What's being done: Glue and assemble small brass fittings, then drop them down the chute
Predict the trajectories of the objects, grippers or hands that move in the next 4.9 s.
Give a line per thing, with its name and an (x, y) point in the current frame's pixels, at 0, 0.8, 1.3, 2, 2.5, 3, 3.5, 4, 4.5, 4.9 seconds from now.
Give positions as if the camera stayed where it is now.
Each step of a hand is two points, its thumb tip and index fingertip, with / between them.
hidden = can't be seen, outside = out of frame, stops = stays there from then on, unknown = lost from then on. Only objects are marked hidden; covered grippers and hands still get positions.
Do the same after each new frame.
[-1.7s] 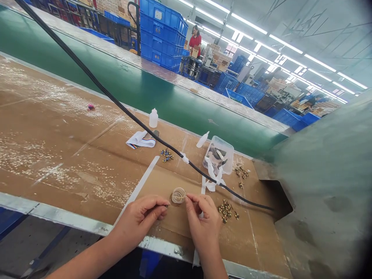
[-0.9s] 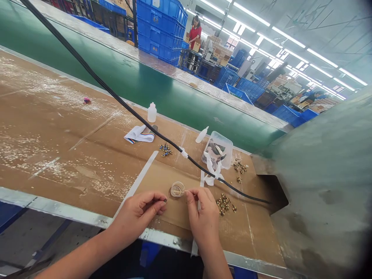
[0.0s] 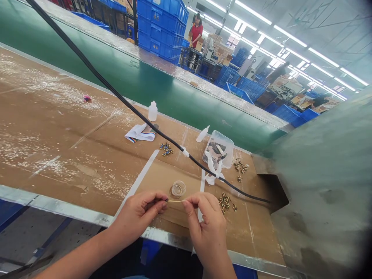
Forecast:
wooden toothpick: (175, 201) (174, 204) (176, 202) (183, 191) stops
small blue stone: (167, 201) (167, 201) (167, 201) (168, 202) (167, 202) (168, 202) (174, 213) (175, 217) stops
small brass fitting: hidden hidden hidden hidden (227, 209) (222, 214) (206, 217) (184, 219) (180, 219) (179, 218)
left hand: (164, 203)/(167, 202) (165, 205)/(168, 201) (165, 205)/(168, 203) (166, 206)/(168, 202) (166, 207)/(166, 199) (166, 208)/(167, 200) (171, 217)/(174, 212) (172, 217)/(177, 218) stops
right hand: (188, 203)/(187, 209) (186, 207)/(183, 213) (189, 205)/(186, 212) (204, 200)/(200, 197) (231, 213)/(226, 210) (226, 216)/(222, 215) (209, 219)/(207, 217) (186, 220)/(186, 222) (183, 220)/(181, 222) (183, 221)/(180, 222)

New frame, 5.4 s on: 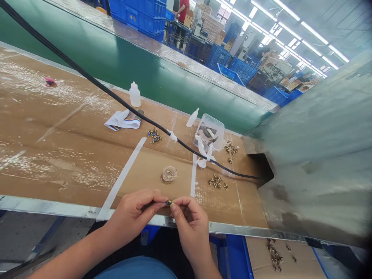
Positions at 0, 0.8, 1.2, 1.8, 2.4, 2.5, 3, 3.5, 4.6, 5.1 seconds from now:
left hand: (163, 202)/(169, 204) (162, 203)/(167, 204) (163, 204)/(168, 204) (163, 204)/(167, 202) (162, 204)/(168, 205) (162, 204)/(168, 205) (161, 205)/(166, 209) stops

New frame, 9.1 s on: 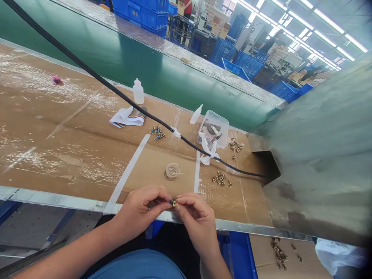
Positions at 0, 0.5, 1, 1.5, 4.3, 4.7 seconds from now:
left hand: (168, 202)/(171, 203) (168, 202)/(172, 202) (167, 203)/(174, 204) (166, 204)/(172, 208) (156, 173)/(155, 171) (162, 193)/(163, 187)

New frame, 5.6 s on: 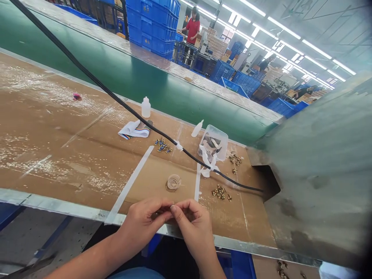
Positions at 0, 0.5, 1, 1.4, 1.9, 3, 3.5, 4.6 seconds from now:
wooden toothpick: (177, 184) (177, 184) (177, 184) (176, 184) (182, 187) (171, 197) (178, 183) (172, 194)
small blue stone: (175, 207) (170, 205) (164, 195) stops
left hand: (172, 211)/(175, 207) (168, 208)/(174, 207) (163, 197)/(166, 196) stops
right hand: (174, 206)/(172, 212) (174, 210)/(170, 210) (185, 188)/(183, 184) (184, 186)/(180, 185) (192, 187)/(189, 189) (180, 199)/(175, 200) (187, 189)/(183, 186) (183, 194)/(180, 197)

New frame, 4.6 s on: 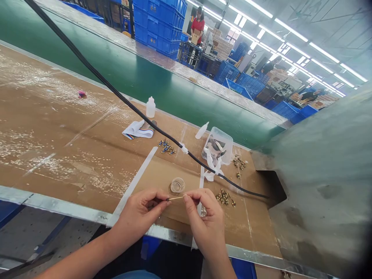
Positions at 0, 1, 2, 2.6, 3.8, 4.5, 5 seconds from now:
wooden toothpick: (176, 198) (180, 188) stops
small blue stone: (168, 200) (170, 202) (173, 208) (173, 210) (175, 217) stops
small brass fitting: hidden (217, 196) (186, 208) (176, 210) (177, 216) stops
left hand: (167, 202)/(169, 202) (171, 205)/(170, 202) (170, 210)/(172, 212) (171, 210)/(175, 213) (166, 216)/(174, 221) (167, 215)/(171, 223) (167, 216)/(172, 224)
right hand: (188, 199)/(184, 202) (223, 202)/(217, 196) (187, 211)/(186, 207) (178, 216)/(176, 215) (178, 220)/(177, 224) (178, 224)/(177, 226) (179, 223)/(176, 225)

